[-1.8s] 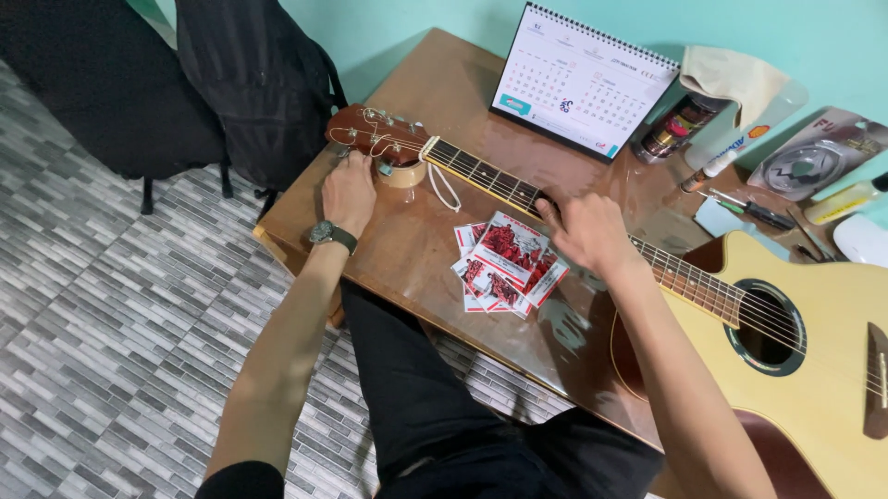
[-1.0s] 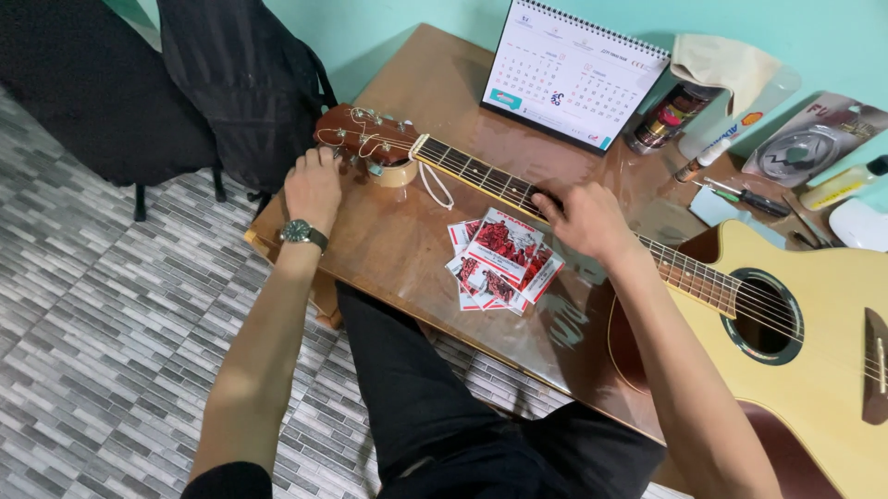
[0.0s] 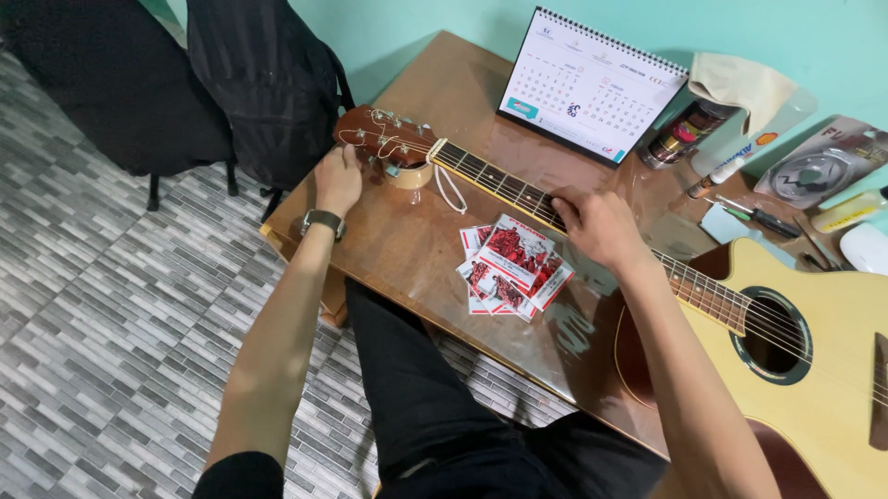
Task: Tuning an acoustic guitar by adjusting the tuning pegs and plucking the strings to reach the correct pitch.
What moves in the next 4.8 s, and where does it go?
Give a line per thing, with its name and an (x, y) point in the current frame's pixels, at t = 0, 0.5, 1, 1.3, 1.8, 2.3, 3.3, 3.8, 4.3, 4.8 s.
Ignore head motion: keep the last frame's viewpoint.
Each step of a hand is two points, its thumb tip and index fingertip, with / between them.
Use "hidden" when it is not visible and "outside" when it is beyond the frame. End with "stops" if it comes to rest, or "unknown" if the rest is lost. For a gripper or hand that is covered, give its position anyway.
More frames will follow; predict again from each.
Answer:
left hand: (349, 143)/(358, 166) (358, 156)/(350, 158) (355, 148)/(344, 152) (358, 155)/(347, 156) (346, 146)/(356, 166) (356, 160)/(346, 149) (354, 150)/(354, 164) (350, 149)/(361, 160) (344, 145)/(350, 157) (346, 145)/(360, 160)

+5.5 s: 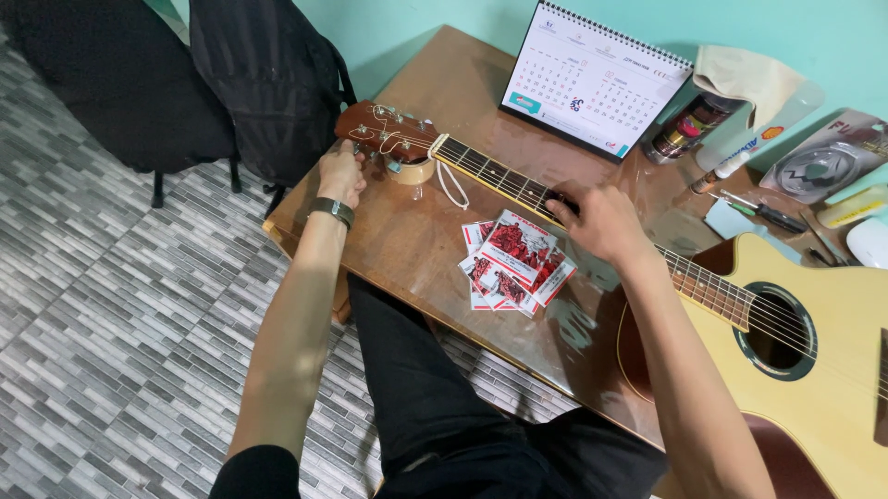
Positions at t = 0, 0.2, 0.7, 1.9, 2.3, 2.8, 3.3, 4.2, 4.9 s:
left hand: (347, 139)/(364, 156) (344, 140)/(363, 158) (364, 156)/(371, 167) (405, 175)/(393, 163) (378, 159)/(371, 169) (369, 150)/(381, 177) (359, 154)/(350, 159) (391, 154)/(400, 181) (406, 172)/(393, 164)

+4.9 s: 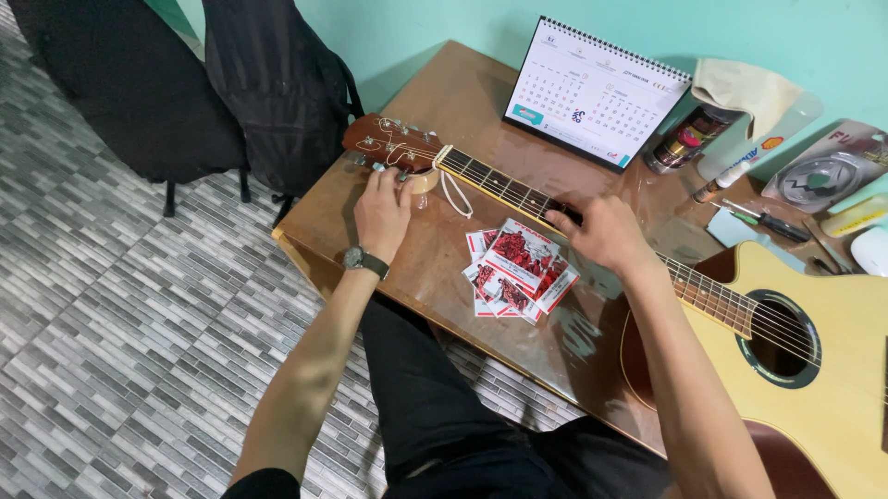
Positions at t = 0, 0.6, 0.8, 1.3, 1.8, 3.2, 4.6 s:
left hand: (410, 180)/(397, 172) (411, 180)/(395, 178) (409, 176)/(396, 182) (397, 167)/(411, 186) (367, 181)/(348, 159) (364, 158)/(359, 168) (424, 123)/(432, 127)
right hand: (556, 215)/(557, 204) (556, 211)/(556, 208) (558, 209)/(556, 208) (557, 208)/(554, 206) (563, 209)/(556, 203) (558, 213)/(554, 204) (575, 217)/(572, 210)

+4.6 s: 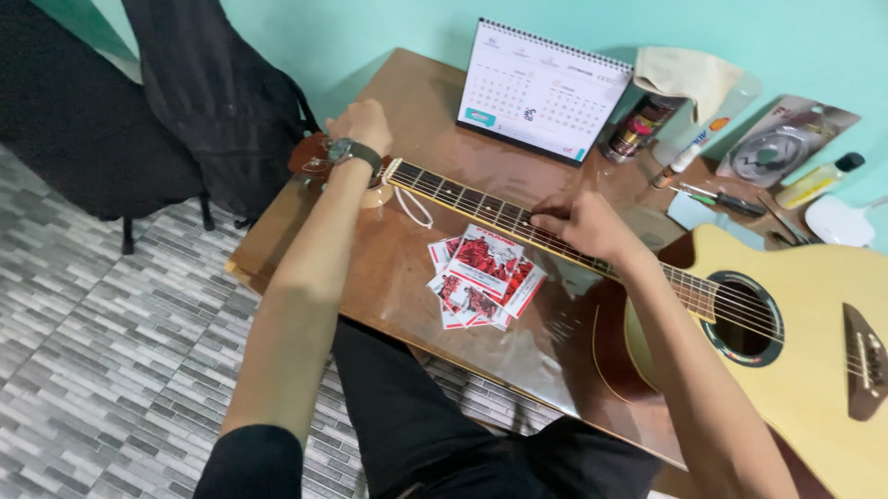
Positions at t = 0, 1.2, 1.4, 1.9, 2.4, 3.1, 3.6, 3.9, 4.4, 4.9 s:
acoustic guitar: (698, 295) (699, 291) (700, 287) (690, 280) (684, 291) (674, 285) (675, 288) (676, 291) (675, 273) (676, 276)
left hand: (374, 137)/(382, 141) (347, 138)/(331, 123) (350, 134)/(342, 131) (351, 138)/(342, 130) (345, 149)/(339, 148) (347, 144)/(342, 130) (344, 145)/(345, 140) (351, 138)/(353, 140) (357, 142)/(347, 139) (360, 154)/(336, 135)
right hand: (532, 220)/(529, 213) (547, 214)/(552, 228) (541, 216)/(550, 227) (530, 215)/(538, 223) (524, 218)/(530, 224) (530, 226)/(529, 227) (530, 217)/(525, 225) (532, 225)/(530, 225) (526, 219)/(525, 222) (523, 215)/(525, 219)

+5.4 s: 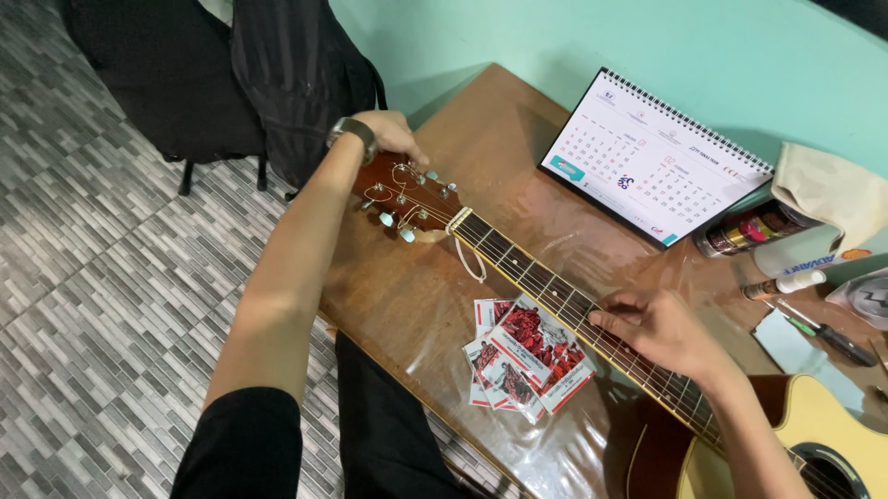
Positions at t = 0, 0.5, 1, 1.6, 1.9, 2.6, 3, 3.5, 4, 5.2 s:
left hand: (422, 165)/(407, 150) (423, 165)/(417, 159) (425, 166)/(417, 163) (423, 174)/(407, 146) (418, 158)/(408, 147) (435, 174)/(420, 161) (423, 161)/(410, 144) (410, 159)/(403, 150) (420, 156)/(411, 150) (402, 170)/(390, 170)

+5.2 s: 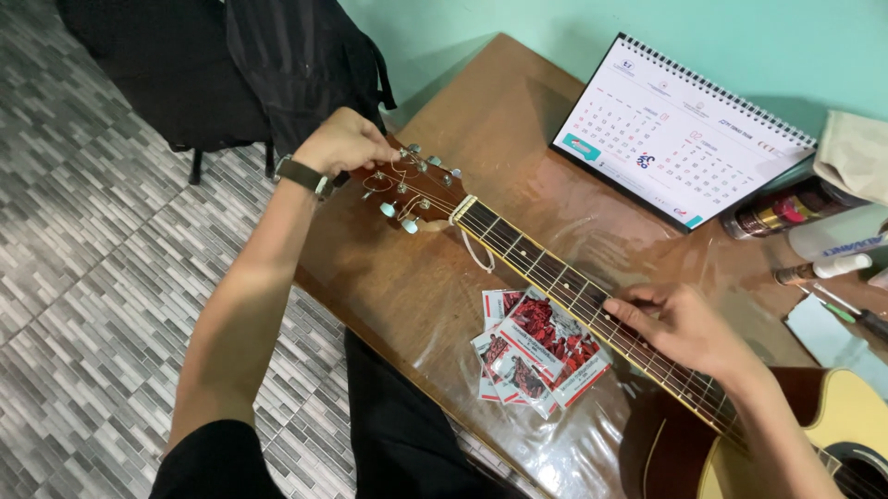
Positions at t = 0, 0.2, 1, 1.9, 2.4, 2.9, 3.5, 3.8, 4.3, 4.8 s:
left hand: (403, 158)/(390, 158) (389, 143)/(391, 147) (420, 134)/(413, 134) (430, 143)/(428, 137) (450, 174)/(429, 146) (445, 168)/(431, 137) (454, 156)/(447, 137) (441, 143)/(444, 148) (457, 153)/(448, 158) (445, 169)/(446, 160)
right hand: (607, 309)/(604, 321) (607, 311)/(600, 317) (604, 311)/(607, 323) (607, 309)/(600, 312) (613, 303)/(647, 331) (612, 302)/(650, 332) (619, 297)/(616, 306) stops

